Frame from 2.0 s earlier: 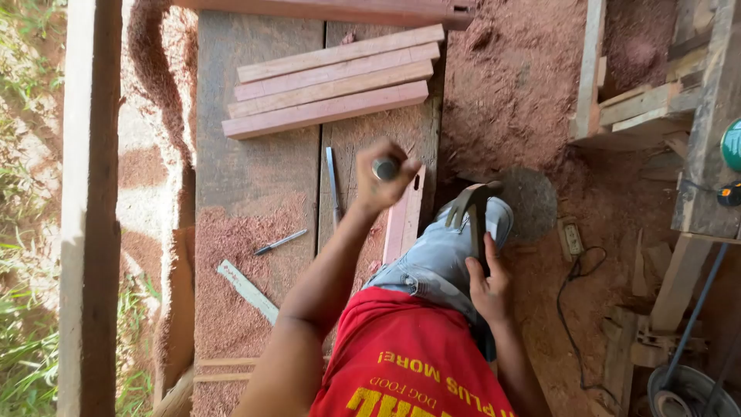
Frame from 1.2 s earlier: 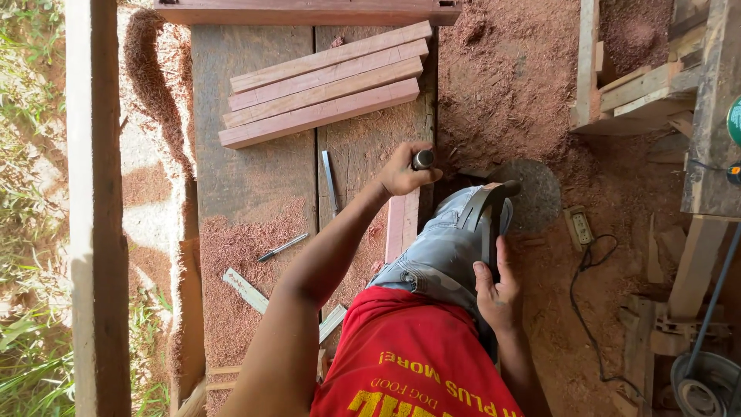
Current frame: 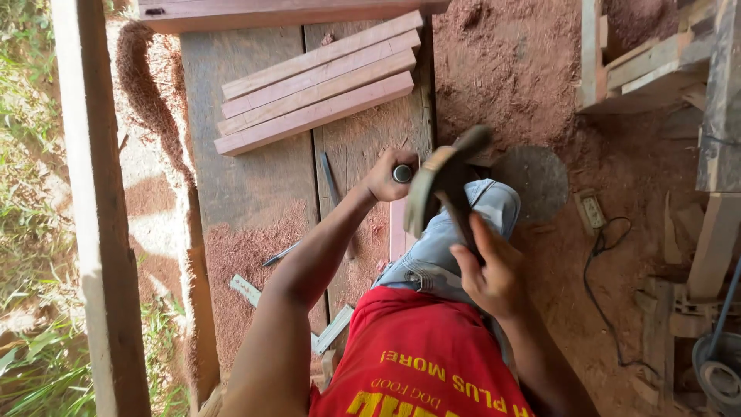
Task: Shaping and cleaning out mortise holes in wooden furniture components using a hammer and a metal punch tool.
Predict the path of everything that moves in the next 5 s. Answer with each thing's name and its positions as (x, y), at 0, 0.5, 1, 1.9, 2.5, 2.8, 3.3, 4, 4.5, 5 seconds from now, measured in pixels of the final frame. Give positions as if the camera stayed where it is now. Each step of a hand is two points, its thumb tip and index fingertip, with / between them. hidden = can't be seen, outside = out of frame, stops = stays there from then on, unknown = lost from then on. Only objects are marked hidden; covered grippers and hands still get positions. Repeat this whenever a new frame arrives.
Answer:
claw hammer: (455, 203) (454, 204) (508, 219) (441, 207) (425, 222) (478, 227) (446, 211) (441, 206) stops
wide chisel with metal-capped black handle: (402, 176) (406, 194) (419, 148) (398, 180) (404, 160) (406, 151) (347, 186) (306, 219) stops
narrow chisel punch with brown handle: (336, 200) (336, 200) (336, 200) (336, 200) (336, 200) (336, 200) (336, 200) (336, 200) (334, 194) (343, 129)
left hand: (421, 179)/(411, 174) (425, 195)/(410, 190) (442, 144)/(424, 151) (426, 186)/(416, 175) (417, 196)/(415, 189) (424, 147)/(408, 152) (363, 183)/(367, 176) (322, 247)/(337, 238) (351, 226)/(371, 207) (379, 111)/(370, 103)
right hand: (456, 243)/(470, 211) (452, 238)/(466, 210) (494, 257)/(520, 226) (444, 244)/(444, 215) (431, 245)/(437, 213) (469, 262)/(484, 235) (443, 236)/(457, 210) (437, 229)/(449, 202) stops

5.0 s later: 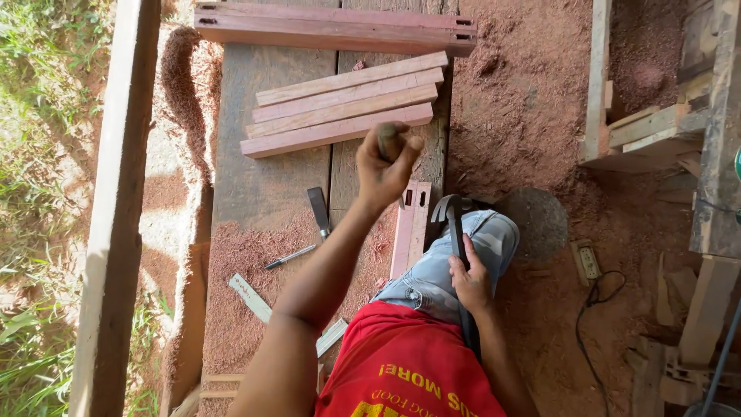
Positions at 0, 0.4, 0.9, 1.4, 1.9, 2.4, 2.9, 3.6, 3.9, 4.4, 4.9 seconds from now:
claw hammer: (456, 234) (487, 241) (528, 255) (450, 226) (454, 227) (524, 273) (513, 285) (528, 314) (528, 311) (520, 299) (521, 291)
narrow chisel punch with brown handle: (391, 151) (410, 156) (423, 170) (428, 171) (433, 172) (437, 173) (424, 134) (418, 104) (412, 143) (337, 137) (350, 149)
left hand: (418, 142)/(410, 134) (430, 156)/(423, 154) (443, 171)/(431, 175) (452, 199)/(444, 193) (442, 203)/(425, 198) (459, 166)/(436, 176) (444, 114)/(436, 128) (425, 79)/(422, 94) (424, 141)/(426, 150) (386, 190)/(387, 195) (405, 196)/(398, 198)
right hand: (452, 258)/(464, 235) (477, 272)/(493, 246) (514, 290)/(544, 258) (454, 259)/(463, 231) (458, 263)/(469, 233) (509, 303)/(537, 278) (501, 312)/(525, 288) (513, 337)/(540, 319) (513, 336)/(536, 318) (506, 323)/(532, 301) (509, 320)/(533, 295)

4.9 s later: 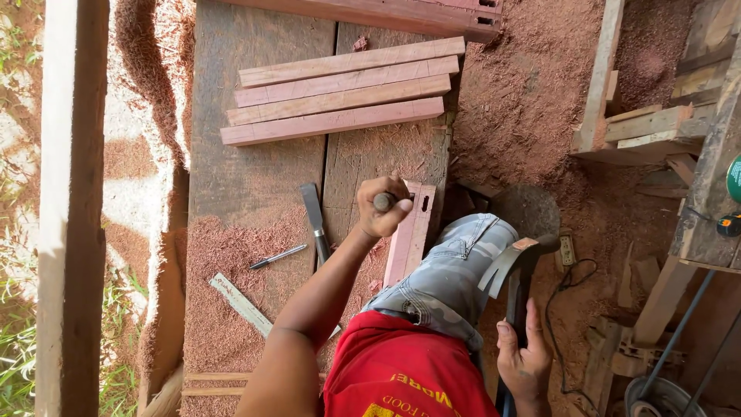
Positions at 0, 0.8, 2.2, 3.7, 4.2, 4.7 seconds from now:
claw hammer: (518, 295) (454, 245) (460, 236) (612, 274) (509, 255) (482, 271)
narrow chisel punch with brown handle: (388, 202) hidden (422, 146) (434, 215) (426, 207) (427, 202)
left hand: (411, 200)/(401, 200) (442, 209)/(434, 191) (454, 122)/(441, 133) (459, 228)/(434, 219) (446, 224)/(436, 214) (447, 212)/(430, 209)
right hand: (504, 324)/(529, 298) (455, 298)/(465, 265) (454, 253)/(471, 230) (574, 305)/(614, 283) (486, 287)/(510, 257) (473, 304)/(489, 278)

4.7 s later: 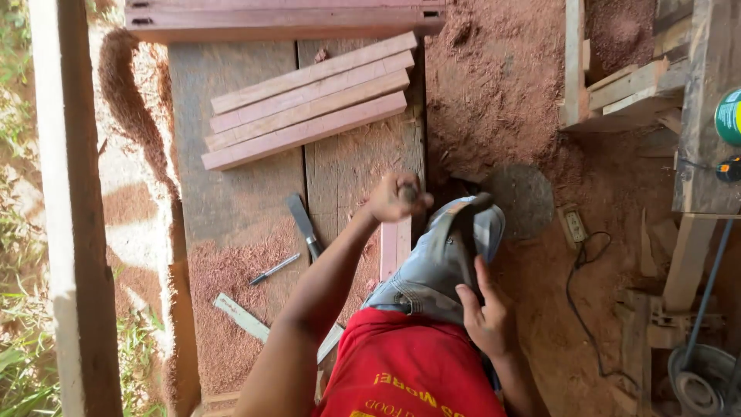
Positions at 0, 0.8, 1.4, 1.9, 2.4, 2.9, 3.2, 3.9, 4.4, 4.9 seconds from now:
claw hammer: (465, 249) (492, 265) (498, 259) (419, 245) (432, 239) (486, 251) (485, 254) (585, 280) (430, 240) (448, 249)
narrow chisel punch with brown handle: (406, 193) (388, 194) (398, 209) (397, 202) (396, 196) (417, 182) (373, 171) (389, 204) (393, 204) (397, 204)
left hand: (427, 199)/(411, 200) (418, 189)/(393, 194) (425, 209)/(401, 208) (407, 203)/(390, 204) (416, 196)/(401, 201) (435, 163)/(421, 175) (398, 158)/(381, 171) (412, 199)/(392, 204) (409, 204)/(396, 204) (417, 197)/(401, 202)
right hand: (462, 283)/(474, 254) (483, 301)/(504, 272) (495, 295)/(516, 262) (433, 278)/(437, 243) (439, 277)/(447, 243) (478, 289)/(496, 260) (479, 294)/(497, 261) (493, 306)/(514, 285) (441, 287)/(450, 252) (449, 290)/(459, 262)

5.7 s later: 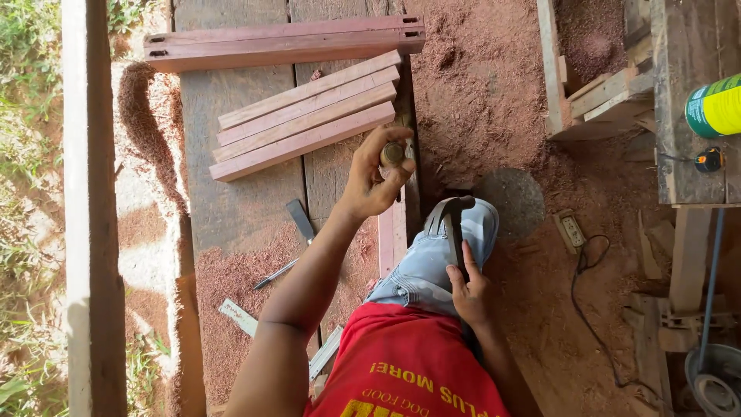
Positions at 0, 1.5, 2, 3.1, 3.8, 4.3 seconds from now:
claw hammer: (456, 236) (452, 237) (447, 231) (483, 220) (438, 215) (419, 214)
wide chisel with metal-capped black handle: (308, 235) (321, 245) (366, 178) (406, 189) stops
narrow chisel punch with brown handle: (391, 158) (342, 202) stops
left hand: (409, 164)/(406, 136) (328, 276)/(341, 267) (396, 181)/(387, 163) (429, 193)/(414, 192) (425, 208)/(420, 190) (416, 198)/(416, 190)
right hand: (451, 267)/(464, 241) (448, 257)/(458, 233) (444, 254)/(455, 230) (477, 251)/(494, 219) (439, 249)/(451, 216) (430, 247)/(438, 213)

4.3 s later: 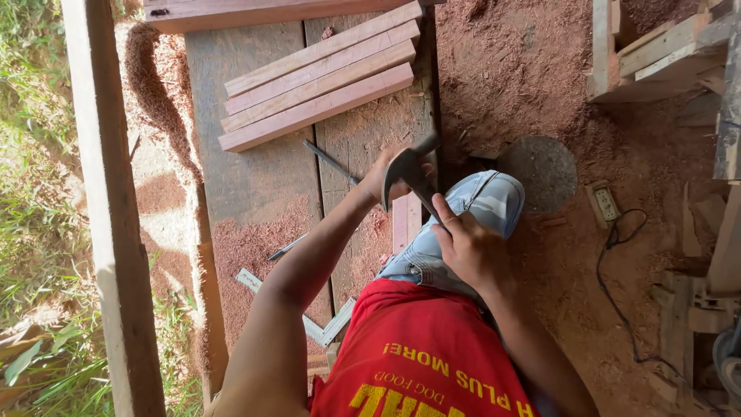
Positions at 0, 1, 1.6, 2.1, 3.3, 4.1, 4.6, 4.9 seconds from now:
claw hammer: (425, 195) (484, 203) (496, 222) (497, 226) (494, 208) (471, 213) (456, 208) (462, 196)
wide chisel with metal-capped black handle: (413, 163) (418, 157) (374, 152) (406, 159) (410, 155) (410, 172) (371, 165) (360, 143)
left hand: (425, 175)/(425, 167) (442, 158)/(426, 165) (407, 145)/(391, 148) (427, 154)/(417, 159) (436, 155)/(418, 161) (431, 175)/(420, 175) (386, 147)/(375, 153) (391, 138)/(377, 149)
right hand: (436, 229)/(444, 194) (477, 243)/(493, 216) (486, 266)/(507, 236) (488, 265)/(509, 235) (488, 247)/(507, 216) (453, 248)/(466, 215) (452, 237)/(465, 210) (459, 229)/(472, 204)

